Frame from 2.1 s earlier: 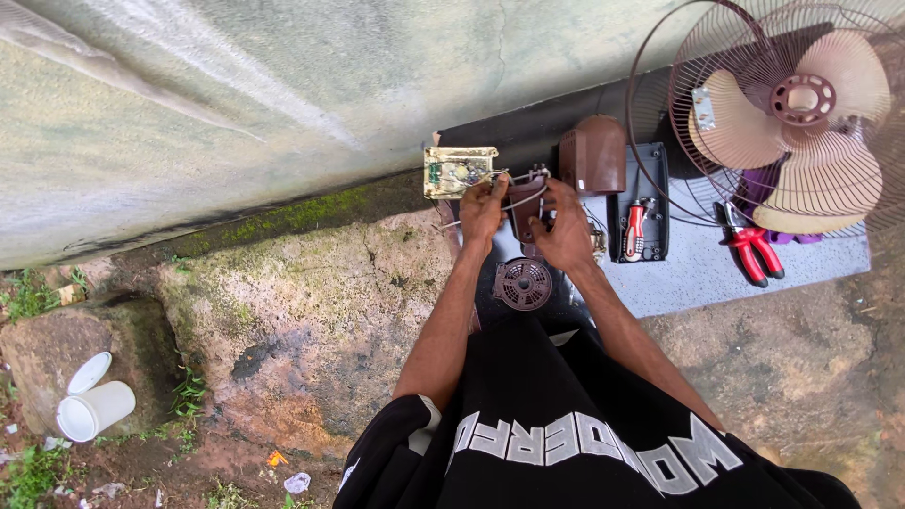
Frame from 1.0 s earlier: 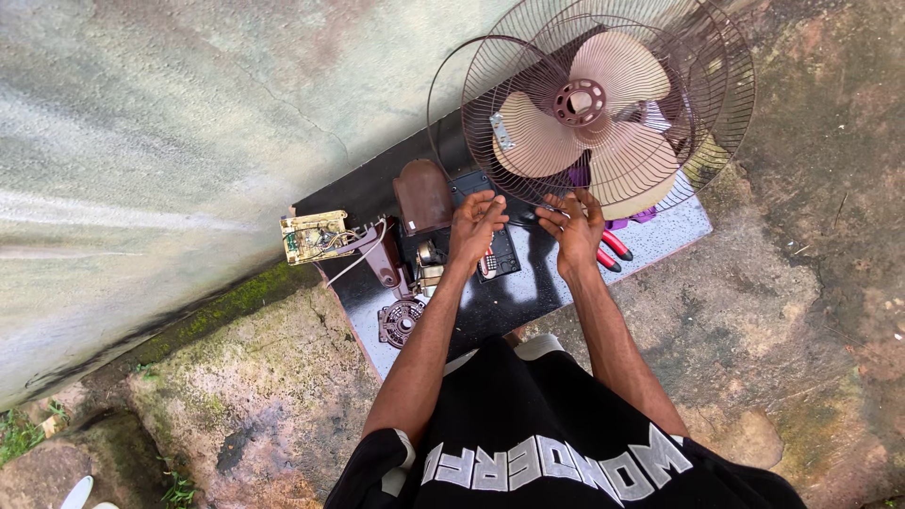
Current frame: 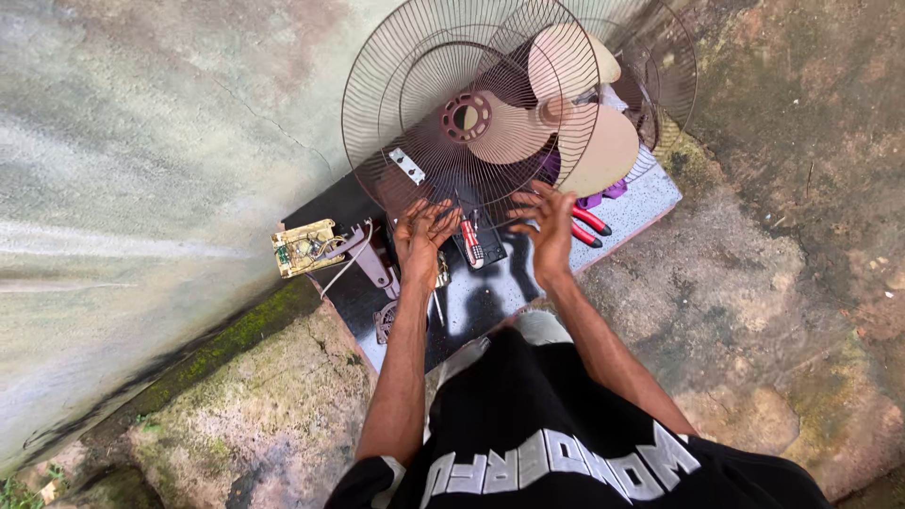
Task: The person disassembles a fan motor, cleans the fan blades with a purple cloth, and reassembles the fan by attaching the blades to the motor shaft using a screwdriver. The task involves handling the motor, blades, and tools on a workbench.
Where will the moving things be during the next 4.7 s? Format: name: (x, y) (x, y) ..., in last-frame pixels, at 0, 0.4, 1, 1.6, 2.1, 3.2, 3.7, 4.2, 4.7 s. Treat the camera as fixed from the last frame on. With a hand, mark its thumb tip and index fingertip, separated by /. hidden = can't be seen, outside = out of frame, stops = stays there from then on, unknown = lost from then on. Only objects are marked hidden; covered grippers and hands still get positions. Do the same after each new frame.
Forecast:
beige three-blade fan propeller: (556, 112) (560, 107) (558, 98) (629, 35) outside (521, 85) (482, 112) (484, 148) (472, 148)
wire fan grille with brown hub: (465, 117) (459, 122) (459, 112) (488, 101) (526, 102) (541, 117) stops
purple cloth: (601, 194) (601, 194) (601, 194) (601, 194) (601, 194) (601, 194) (601, 194) (595, 168) (622, 181)
left hand: (426, 213)/(424, 204) (423, 220)/(422, 208) (437, 228)/(431, 214) (467, 211)/(461, 199) (497, 196)/(487, 189) (541, 130)/(530, 129) (526, 138)/(496, 125) (525, 176)/(500, 160) (511, 177)/(483, 158)
right hand: (574, 199)/(535, 187) (585, 171)/(614, 152) (632, 105)/(628, 113) (712, 60)/(703, 72) (775, 37)/(759, 47) (616, 80)/(609, 85) (635, 163)/(626, 167) (586, 196)/(591, 193) (623, 197)/(619, 184)

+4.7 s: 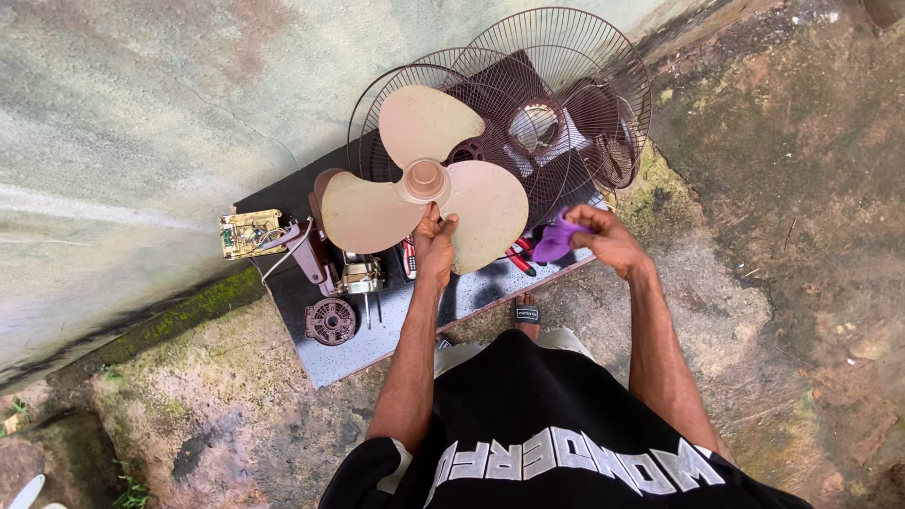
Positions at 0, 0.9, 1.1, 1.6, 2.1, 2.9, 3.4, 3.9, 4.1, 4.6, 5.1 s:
beige three-blade fan propeller: (424, 181) (324, 201) (322, 208) (325, 243) (334, 214) (359, 205) (385, 227) (413, 232) (428, 211) (411, 195) (390, 185)
purple cloth: (557, 238) (353, 239) (340, 242) (321, 260) (348, 240) (415, 193) (394, 191) (315, 203) (318, 238) (290, 247) (322, 242)
left hand: (459, 215)/(436, 190) (350, 237)/(352, 212) (357, 235)/(353, 221) (361, 270)/(345, 245) (372, 241)/(358, 225) (401, 232)/(389, 210) (323, 225)/(281, 224) (351, 238)/(353, 215) (371, 238)/(370, 217) (376, 246)/(362, 233) (327, 247)/(335, 215)
right hand: (571, 245)/(567, 232) (370, 262)/(349, 224) (374, 242)/(339, 206) (367, 261)/(339, 227) (384, 254)/(353, 224) (420, 175)/(433, 175) (428, 167)/(423, 156) (362, 192)/(336, 156) (355, 255)/(309, 236) (351, 250)/(296, 261) (373, 256)/(327, 232)

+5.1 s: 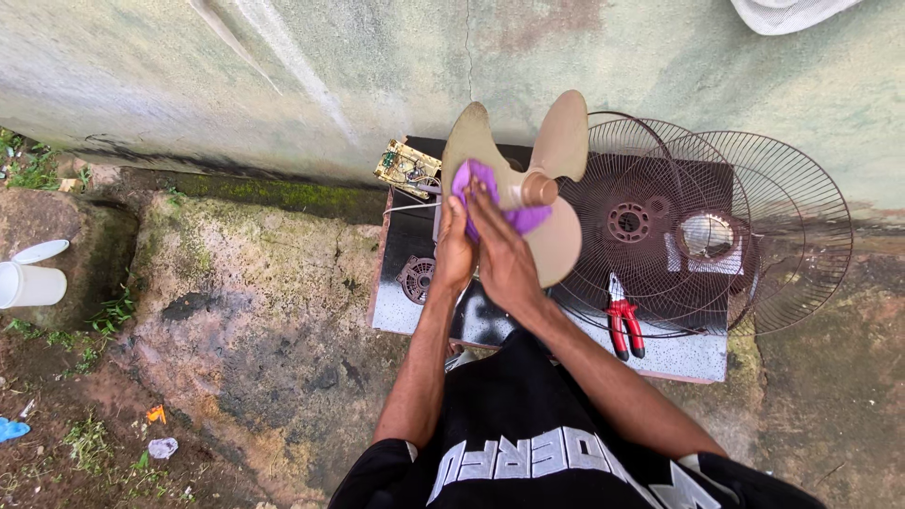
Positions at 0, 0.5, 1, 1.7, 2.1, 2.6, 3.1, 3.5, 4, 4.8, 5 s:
beige three-blade fan propeller: (533, 191) (509, 177) (472, 189) (504, 169) (513, 191) (502, 207) (481, 202) (403, 207) (399, 211) (406, 216) (408, 220)
purple cloth: (492, 195) (455, 170) (443, 199) (488, 166) (497, 187) (503, 185) (500, 166) (560, 202) (533, 186) stops
stars-and-stripes screwdriver: (520, 270) (520, 270) (520, 270) (520, 270) (520, 270) (520, 270) (520, 270) (520, 270) (519, 248) (507, 251) (513, 247)
left hand: (450, 201)/(469, 182) (418, 201)/(435, 178) (391, 205)/(415, 178) (506, 303)/(519, 244) (487, 210)/(480, 182) (497, 231)/(476, 192) (477, 212)/(462, 196) (408, 220)/(407, 214) (398, 230)/(406, 229) (396, 225)/(407, 216) (401, 228)/(416, 221)
right hand: (484, 236)/(471, 190) (472, 202)/(459, 154) (481, 203)/(473, 177) (548, 181)/(535, 182) (556, 206)/(545, 203) (550, 200)/(546, 193) (550, 200)/(552, 190) (600, 200)/(610, 190) (505, 269)/(515, 247) (495, 265)/(505, 252) (506, 249)/(511, 240)

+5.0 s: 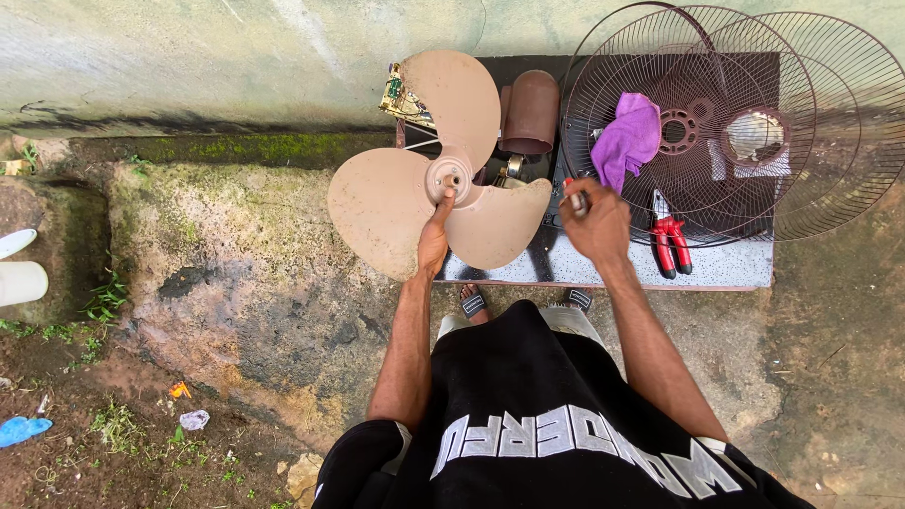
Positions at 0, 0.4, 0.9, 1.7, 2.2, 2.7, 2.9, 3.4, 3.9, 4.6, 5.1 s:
beige three-blade fan propeller: (448, 181) (468, 174) (478, 162) (477, 151) (486, 149) (479, 152) (483, 153) (471, 153) (474, 163) (479, 171) (482, 179)
stars-and-stripes screwdriver: (575, 197) (615, 191) (612, 187) (611, 164) (617, 166) (592, 180) (583, 186) (566, 188) (584, 209) (578, 213) (578, 224)
left hand: (447, 193)/(453, 180) (474, 184)/(454, 149) (482, 169)/(459, 133) (481, 158)/(454, 126) (488, 158)/(464, 120) (483, 160)/(462, 121) (485, 161)/(464, 122) (474, 163)/(452, 121) (474, 166)/(453, 124) (477, 174)/(456, 136) (484, 184)/(467, 147)
right hand: (566, 200)/(571, 189) (596, 169)/(599, 152) (559, 175)/(564, 153) (557, 172)/(560, 152) (552, 175)/(555, 162) (552, 169)/(564, 166) (551, 175)/(563, 176) (553, 171)/(546, 165) (537, 201)/(540, 169) (544, 197)/(559, 169) (536, 208)/(543, 177)

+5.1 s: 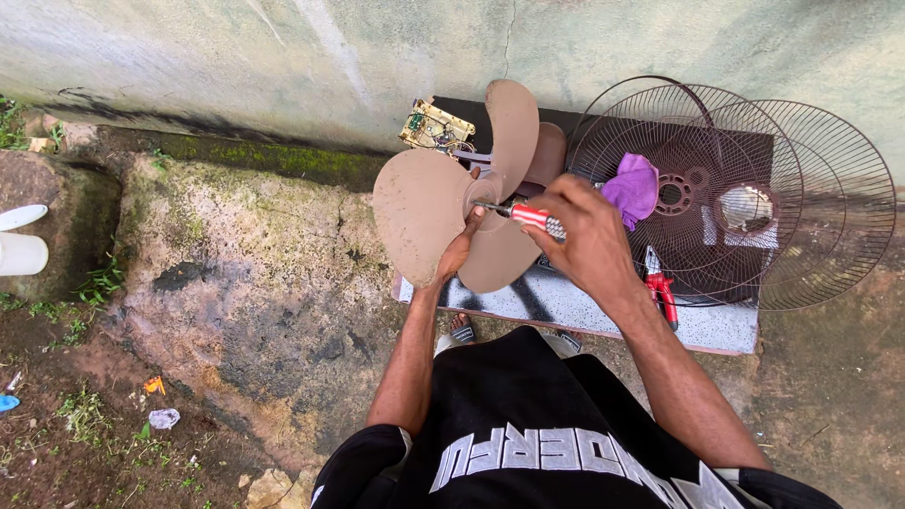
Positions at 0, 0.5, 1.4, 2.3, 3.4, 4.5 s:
beige three-blade fan propeller: (481, 202) (487, 205) (486, 199) (492, 201) (509, 198) (360, 216)
stars-and-stripes screwdriver: (529, 216) (519, 221) (533, 223) (549, 226) (510, 231) (547, 225)
left hand: (482, 207)/(472, 172) (483, 208)/(473, 175) (485, 207)/(475, 185) (494, 205)/(487, 174) (509, 237)/(517, 235) (356, 224)/(362, 222)
right hand: (521, 229)/(531, 203) (536, 235)/(526, 217) (541, 239)/(536, 218) (553, 241)/(552, 218) (488, 237)/(496, 222) (529, 232)/(531, 228)

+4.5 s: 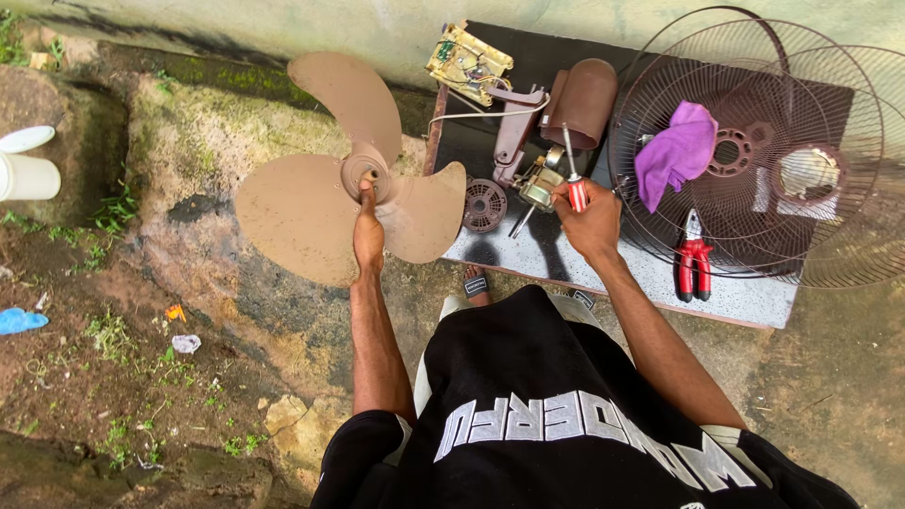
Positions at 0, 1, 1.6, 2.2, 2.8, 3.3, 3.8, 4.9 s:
beige three-blade fan propeller: (368, 175) (380, 211) (394, 205) (444, 176) (459, 177) (462, 180) (460, 186) (467, 194)
stars-and-stripes screwdriver: (577, 191) (482, 186) (494, 177) (521, 207) (529, 223) (532, 229) (538, 233) (535, 214)
left hand: (364, 186)/(369, 181) (377, 221)/(369, 217) (396, 211)/(383, 204) (449, 192)/(452, 175) (466, 196)/(468, 178) (470, 195)/(470, 178) (463, 201)/(448, 166) (463, 198)/(450, 172)
right hand: (556, 198)/(559, 194) (483, 193)/(487, 178) (483, 188)/(490, 175) (518, 219)/(515, 188) (527, 236)/(527, 205) (527, 239)/(525, 211) (552, 231)/(534, 231) (548, 231)/(519, 207)

